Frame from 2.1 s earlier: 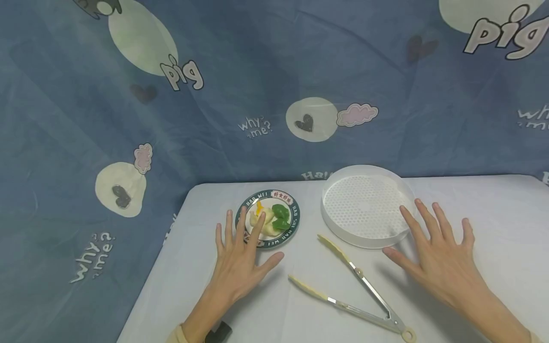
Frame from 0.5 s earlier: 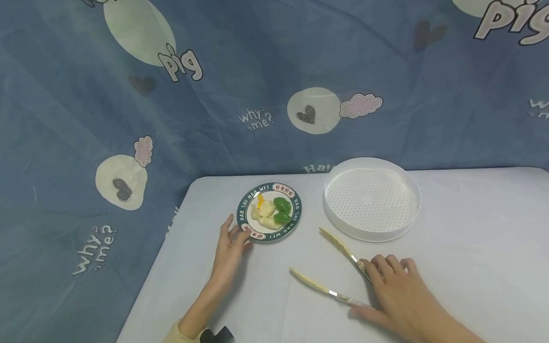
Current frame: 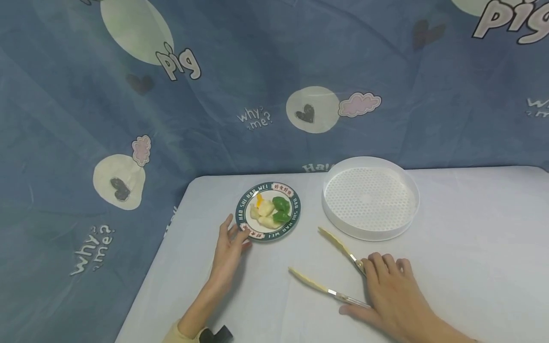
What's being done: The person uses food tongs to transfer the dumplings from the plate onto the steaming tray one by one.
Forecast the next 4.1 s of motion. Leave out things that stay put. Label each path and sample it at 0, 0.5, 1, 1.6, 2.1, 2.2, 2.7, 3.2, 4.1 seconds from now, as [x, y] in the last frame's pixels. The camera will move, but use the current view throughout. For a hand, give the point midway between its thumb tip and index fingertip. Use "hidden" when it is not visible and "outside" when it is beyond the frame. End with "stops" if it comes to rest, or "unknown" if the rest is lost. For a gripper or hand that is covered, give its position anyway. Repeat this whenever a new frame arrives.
metal tongs with yellow tips: [353, 283] [351, 281] [347, 275] [326, 261] [320, 250] [321, 249] [320, 240] [319, 237] [333, 227]
green dumpling: [280, 217] [280, 217] [280, 217] [280, 217] [280, 217] [280, 217] [280, 217] [282, 215] [293, 204]
right hand: [343, 284] [343, 278] [339, 269] [317, 258] [309, 250] [310, 249] [312, 243] [311, 237] [324, 230]

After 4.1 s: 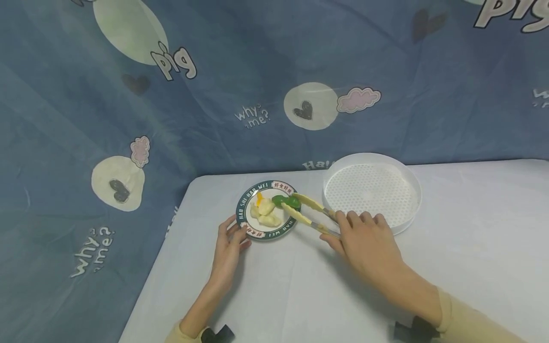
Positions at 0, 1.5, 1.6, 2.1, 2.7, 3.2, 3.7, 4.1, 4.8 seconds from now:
metal tongs with yellow tips: [333, 226] [370, 208] [370, 208] [362, 211] [326, 233] [311, 245] [310, 240] [305, 235] [305, 236]
green dumpling: [293, 203] [346, 191] stops
right hand: [324, 228] [362, 210] [363, 211] [353, 215] [318, 235] [304, 245] [301, 240] stops

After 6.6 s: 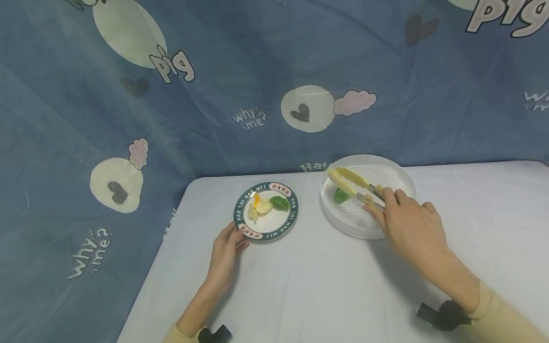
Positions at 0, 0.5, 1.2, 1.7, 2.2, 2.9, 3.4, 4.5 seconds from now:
metal tongs with yellow tips: [376, 198] [388, 196] [380, 198] [365, 206] [341, 213] [317, 219] [311, 218] [309, 217]
right hand: [367, 205] [378, 203] [372, 203] [357, 207] [333, 216] [311, 224] [305, 221] [301, 221]

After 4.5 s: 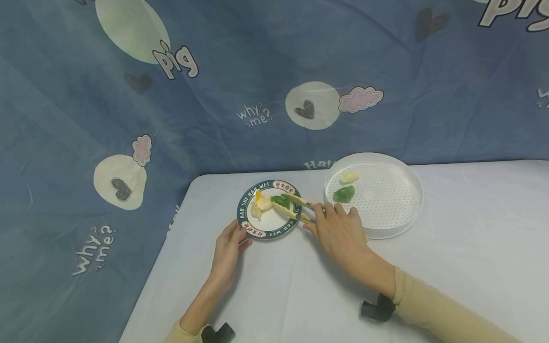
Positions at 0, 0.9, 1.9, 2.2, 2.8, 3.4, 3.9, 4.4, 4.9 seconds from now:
metal tongs with yellow tips: [313, 215] [333, 211] [387, 199] [399, 202] [401, 207] [402, 207] [401, 203] [372, 209] [344, 217]
green dumpling: [280, 201] [295, 194] [346, 179] [359, 181] [364, 188] stops
right hand: [305, 219] [324, 215] [378, 207] [391, 212] [395, 218] [397, 220] [394, 216] [365, 218] [337, 221]

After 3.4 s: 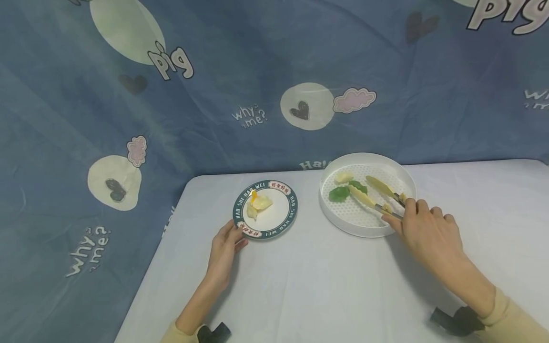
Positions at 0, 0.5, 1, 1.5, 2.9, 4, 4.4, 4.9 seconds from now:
metal tongs with yellow tips: [395, 206] [395, 202] [366, 208] [339, 216] [302, 218] [293, 213] [297, 214] [312, 215]
cream dumpling: [262, 202] [262, 202] [262, 202] [262, 202] [262, 202] [263, 202] [265, 205] [274, 203]
right hand: [390, 219] [387, 215] [359, 217] [332, 220] [295, 223] [286, 215] [289, 217] [304, 220]

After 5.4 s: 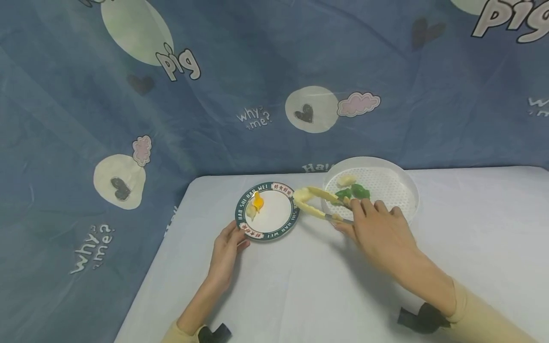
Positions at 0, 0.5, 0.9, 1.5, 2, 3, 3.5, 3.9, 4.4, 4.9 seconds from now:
metal tongs with yellow tips: [345, 213] [380, 216] [393, 224] [391, 224] [392, 223] [358, 215] [324, 219] [306, 215] [291, 211] [289, 211]
cream dumpling: [303, 195] [334, 195] [347, 205] stops
right hand: [336, 216] [371, 221] [384, 231] [381, 230] [381, 226] [350, 220] [315, 224] [299, 222] [284, 217] [282, 216]

